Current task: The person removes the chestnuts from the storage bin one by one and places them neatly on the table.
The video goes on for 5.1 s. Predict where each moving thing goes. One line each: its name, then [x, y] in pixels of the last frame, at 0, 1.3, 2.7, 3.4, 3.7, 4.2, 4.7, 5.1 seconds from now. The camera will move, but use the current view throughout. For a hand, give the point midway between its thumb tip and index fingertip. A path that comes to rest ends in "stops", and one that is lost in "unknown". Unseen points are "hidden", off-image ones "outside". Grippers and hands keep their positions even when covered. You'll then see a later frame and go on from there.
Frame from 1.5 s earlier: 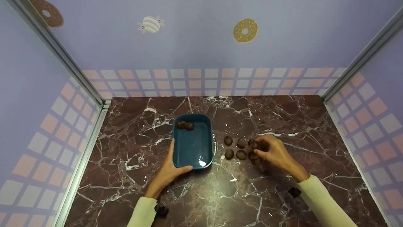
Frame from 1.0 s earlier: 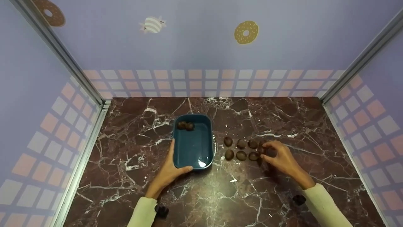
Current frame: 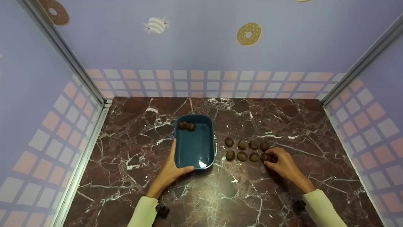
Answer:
brown chestnut: [191, 127] [191, 127] [191, 127] [191, 127] [191, 127] [192, 127] [189, 135] [188, 139]
right hand: [263, 154] [237, 138] [202, 129] [194, 126] [192, 124] [189, 125] [186, 135] [185, 138]

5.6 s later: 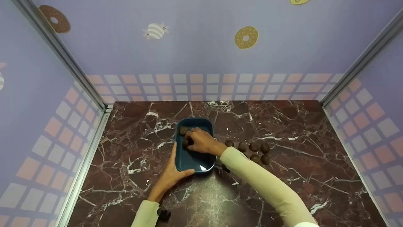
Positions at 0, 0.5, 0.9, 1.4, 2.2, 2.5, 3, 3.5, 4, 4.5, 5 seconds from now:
brown chestnut: [187, 143] [193, 144] [199, 145] [209, 146] [220, 143] [225, 140] [231, 137] [232, 134] [239, 134] [238, 135] [241, 134]
right hand: [184, 141] [190, 141] [197, 142] [207, 144] [217, 141] [222, 139] [230, 135] [230, 132] [237, 132] [235, 132] [239, 132]

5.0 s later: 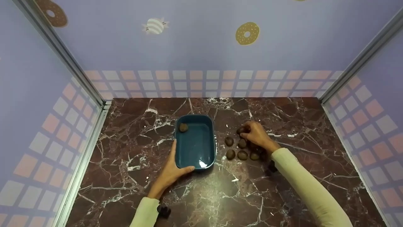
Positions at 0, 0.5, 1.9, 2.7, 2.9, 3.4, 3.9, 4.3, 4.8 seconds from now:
brown chestnut: [183, 127] [183, 127] [183, 127] [183, 127] [183, 127] [183, 129] [183, 137] [187, 142] [190, 145]
right hand: [239, 129] [237, 125] [200, 129] [189, 130] [186, 129] [183, 127] [180, 137] [184, 140] [188, 144]

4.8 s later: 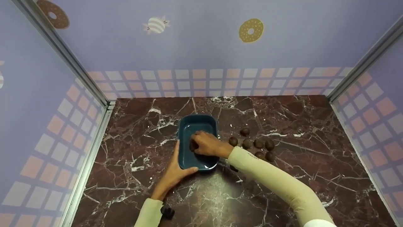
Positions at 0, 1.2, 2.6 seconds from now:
brown chestnut: [193, 145] [219, 145] [256, 133]
right hand: [192, 145] [215, 143] [253, 130]

